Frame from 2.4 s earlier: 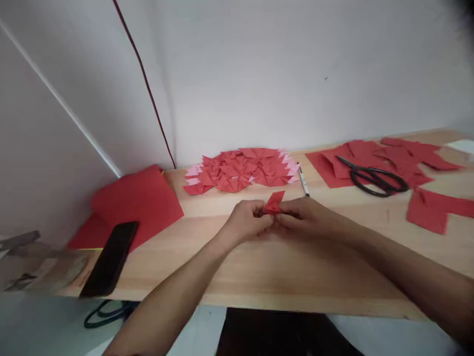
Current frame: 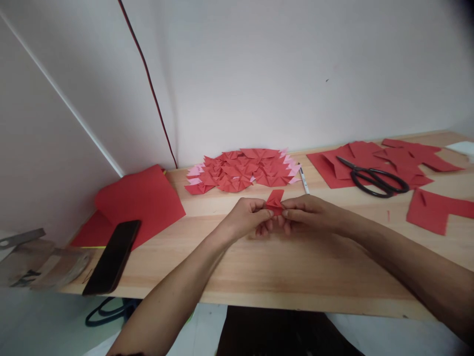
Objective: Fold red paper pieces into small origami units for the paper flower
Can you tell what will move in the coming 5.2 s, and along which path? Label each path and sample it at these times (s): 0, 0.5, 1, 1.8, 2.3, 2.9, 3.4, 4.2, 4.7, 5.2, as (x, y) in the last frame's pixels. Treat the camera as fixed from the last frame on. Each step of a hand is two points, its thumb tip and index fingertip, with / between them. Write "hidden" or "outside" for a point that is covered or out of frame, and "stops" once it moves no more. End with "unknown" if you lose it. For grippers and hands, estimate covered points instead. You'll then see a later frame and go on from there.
left hand: (275, 214)/(273, 221) (270, 217)/(270, 225) (272, 214)/(274, 222) (272, 212)/(272, 221) (272, 207)/(270, 218) (273, 206)/(269, 218) (269, 207)/(268, 218) (267, 204)/(265, 215) (267, 212)/(267, 221) (260, 200)/(265, 202)
right hand: (284, 217)/(285, 229) (278, 219)/(281, 229) (278, 215)/(282, 226) (276, 214)/(280, 226) (278, 212)/(277, 222) (277, 213)/(280, 223) (277, 212)/(279, 222) (277, 213)/(284, 228) (283, 197)/(277, 197) (283, 199)/(283, 206)

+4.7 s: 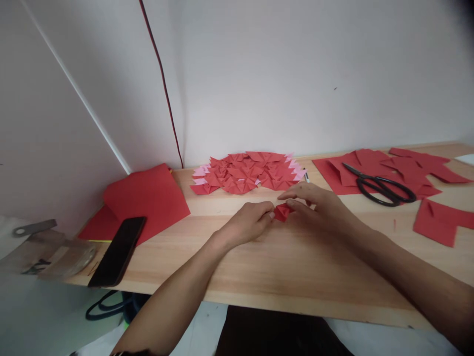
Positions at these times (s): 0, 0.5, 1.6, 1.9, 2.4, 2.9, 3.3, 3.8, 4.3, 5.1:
small folded red paper piece: (283, 211) (279, 207) (280, 201) (280, 201) (282, 200) (277, 203) (273, 197) stops
left hand: (272, 215)/(272, 223) (265, 203)/(270, 204) (260, 197)/(258, 197) (260, 193)/(255, 194) (263, 194)/(260, 196) (285, 211)/(282, 212) (277, 202)/(276, 206) stops
right hand: (289, 201)/(282, 200) (289, 203)/(288, 210) (291, 201)/(292, 209) (290, 201)/(293, 210) (288, 199)/(294, 208) (286, 201)/(289, 211) (286, 204)/(286, 193) (285, 201)/(283, 194) (286, 201)/(280, 196) (289, 202)/(283, 202)

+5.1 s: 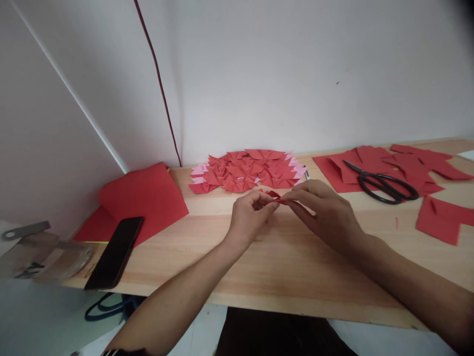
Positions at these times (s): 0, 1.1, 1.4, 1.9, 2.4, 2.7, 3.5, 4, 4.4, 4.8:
small folded red paper piece: (277, 197) (280, 206) (280, 208) (279, 205) (278, 198) (274, 197) (274, 199) (277, 197) stops
left hand: (280, 203)/(275, 205) (271, 207)/(278, 208) (274, 208)/(279, 210) (268, 206)/(276, 206) (278, 199)/(278, 209) (282, 203)/(283, 210) (274, 198)/(279, 212) (275, 200)/(281, 214) (283, 207)/(285, 211) (280, 209)/(281, 213)
right hand: (290, 201)/(283, 201) (288, 204)/(286, 207) (289, 207)/(286, 211) (289, 204)/(286, 205) (292, 201)/(288, 204) (291, 207)/(285, 210) (287, 206)/(281, 206) (286, 201)/(287, 205) (286, 201)/(290, 205) (286, 201)/(290, 207)

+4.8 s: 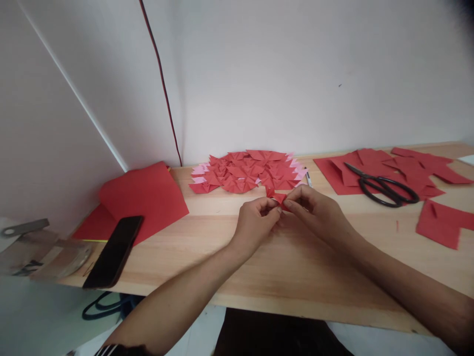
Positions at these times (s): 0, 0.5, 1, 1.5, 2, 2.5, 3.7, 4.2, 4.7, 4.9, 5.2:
left hand: (281, 210)/(282, 214) (281, 209)/(281, 216) (281, 211)/(284, 215) (282, 213)/(279, 219) (281, 218)/(278, 227) (280, 213)/(274, 222) (279, 216)/(275, 224) (280, 214)/(274, 223) (279, 211)/(275, 219) (279, 211)/(276, 218) (280, 217)/(279, 223)
right hand: (287, 203)/(291, 208) (285, 202)/(290, 202) (285, 206)/(289, 214) (284, 209)/(288, 219) (285, 213)/(291, 221) (286, 215)/(293, 221) (284, 214)/(288, 217) (286, 218)/(289, 222) (285, 217)/(294, 221) (282, 214)/(289, 218) (282, 214)/(287, 215)

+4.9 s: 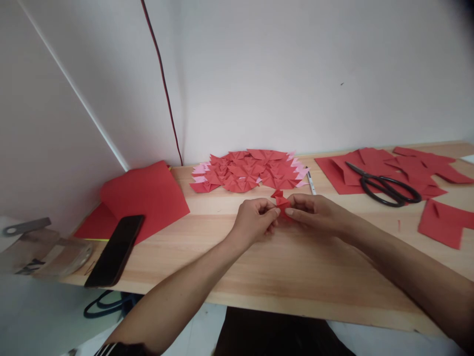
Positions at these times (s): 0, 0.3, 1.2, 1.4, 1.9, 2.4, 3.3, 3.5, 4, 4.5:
right hand: (284, 213)/(290, 217) (283, 214)/(288, 214) (286, 214)/(293, 219) (287, 214)/(295, 220) (288, 208)/(284, 204) (289, 202)/(290, 205) (286, 204)/(290, 207) (286, 204)/(291, 206) (285, 212)/(289, 220) (288, 213)/(291, 221)

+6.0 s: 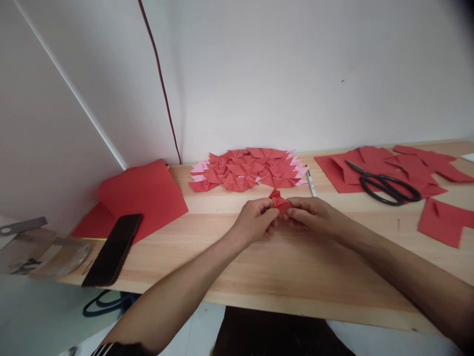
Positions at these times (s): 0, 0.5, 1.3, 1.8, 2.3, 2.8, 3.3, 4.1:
left hand: (278, 212)/(280, 218) (278, 211)/(277, 219) (277, 215)/(275, 222) (278, 213)/(275, 219) (279, 210)/(275, 217) (276, 210)/(276, 216) (278, 211)/(275, 218) (277, 203)/(271, 210)
right hand: (286, 213)/(289, 221) (286, 215)/(286, 222) (283, 214)/(288, 223) (283, 212)/(286, 221) (284, 210)/(288, 221) (285, 214)/(285, 221) (284, 215)/(284, 222) (284, 205)/(289, 202)

